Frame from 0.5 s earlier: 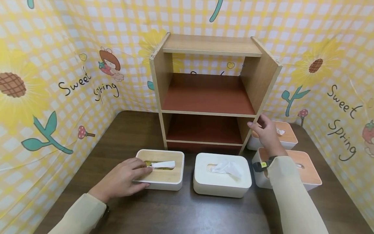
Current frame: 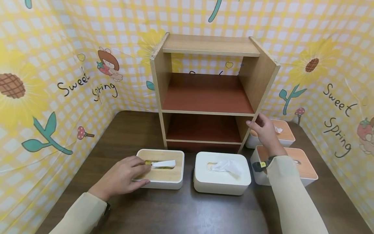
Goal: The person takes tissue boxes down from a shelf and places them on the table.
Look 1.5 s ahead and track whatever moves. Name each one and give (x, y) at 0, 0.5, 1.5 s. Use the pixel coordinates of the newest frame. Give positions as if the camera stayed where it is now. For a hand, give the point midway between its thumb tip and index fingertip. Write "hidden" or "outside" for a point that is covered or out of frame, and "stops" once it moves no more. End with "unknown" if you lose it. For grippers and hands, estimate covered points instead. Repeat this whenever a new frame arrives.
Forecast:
left hand: (145, 174) (143, 169) (147, 164)
right hand: (241, 115) (241, 117) (242, 124)

